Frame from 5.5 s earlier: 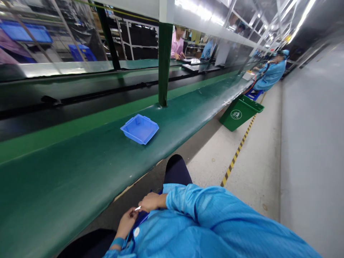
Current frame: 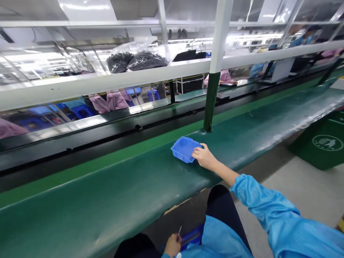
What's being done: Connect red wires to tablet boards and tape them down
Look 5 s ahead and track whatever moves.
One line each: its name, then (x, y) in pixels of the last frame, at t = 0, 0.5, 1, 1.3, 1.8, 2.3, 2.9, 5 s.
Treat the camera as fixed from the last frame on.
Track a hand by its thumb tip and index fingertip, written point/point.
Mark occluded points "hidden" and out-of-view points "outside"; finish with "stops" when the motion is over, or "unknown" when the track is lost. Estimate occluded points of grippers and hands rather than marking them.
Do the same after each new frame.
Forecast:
small blue plastic bin: (185, 149) (198, 53) (193, 77) (200, 140) (203, 145) (203, 145) (204, 131) hidden
yellow rubber band: hidden (185, 154) (185, 154) (185, 154) (185, 153) (206, 132) hidden hidden
left hand: (186, 239)/(185, 240) (184, 236)/(181, 233) (184, 237)/(181, 238) (184, 237)/(182, 238) (185, 236)/(182, 238) (183, 235)/(181, 237) (178, 235)/(180, 238) (177, 227)/(179, 234)
right hand: (197, 156)/(192, 157) (197, 55)/(204, 65) (201, 92)/(198, 92) (207, 148)/(206, 150) (186, 157)/(185, 156) (205, 140)/(204, 140) (211, 140)/(210, 142) (214, 186)/(217, 181)

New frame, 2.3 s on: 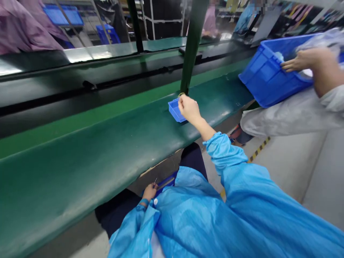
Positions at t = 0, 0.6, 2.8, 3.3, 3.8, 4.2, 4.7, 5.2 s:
small blue plastic bin: (176, 110) (179, 93) hidden hidden hidden hidden hidden hidden
left hand: (159, 186)/(157, 188) (155, 188)/(156, 189) (153, 183)/(155, 187) (154, 184)/(156, 187) (162, 182)/(161, 186) stops
right hand: (180, 106)/(178, 106) (186, 106)/(185, 108) (185, 148)/(188, 144) (182, 152)/(184, 150) (157, 176)/(159, 175) (153, 189)/(153, 189) (157, 184)/(159, 184) (157, 185)/(160, 185)

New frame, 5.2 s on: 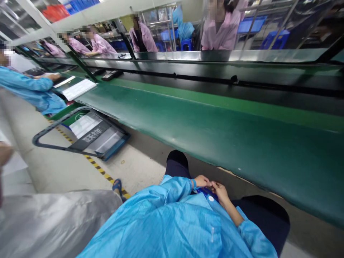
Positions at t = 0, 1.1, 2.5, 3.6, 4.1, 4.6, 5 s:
right hand: (210, 182)/(210, 184) (212, 182)/(210, 185) (215, 183)/(213, 184) (215, 182)/(213, 184) (215, 183)/(212, 185) (221, 195)/(222, 196) (217, 195)/(220, 198)

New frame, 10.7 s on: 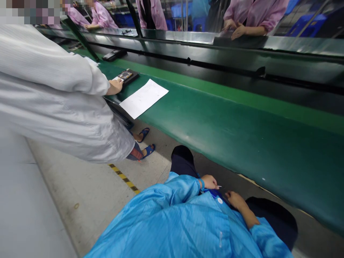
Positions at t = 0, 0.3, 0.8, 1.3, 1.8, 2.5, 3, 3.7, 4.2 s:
small thin metal tool: (219, 186) (219, 186) (219, 186) (218, 186) (218, 186) (218, 186) (218, 186) (216, 184) (211, 182)
left hand: (219, 190)/(216, 189) (219, 190)/(216, 189) (219, 190)/(217, 189) (218, 190)/(217, 188) (219, 190)/(217, 188) (218, 189)/(216, 188) (218, 189)/(217, 188) (217, 187)/(214, 185) (213, 186)/(210, 183)

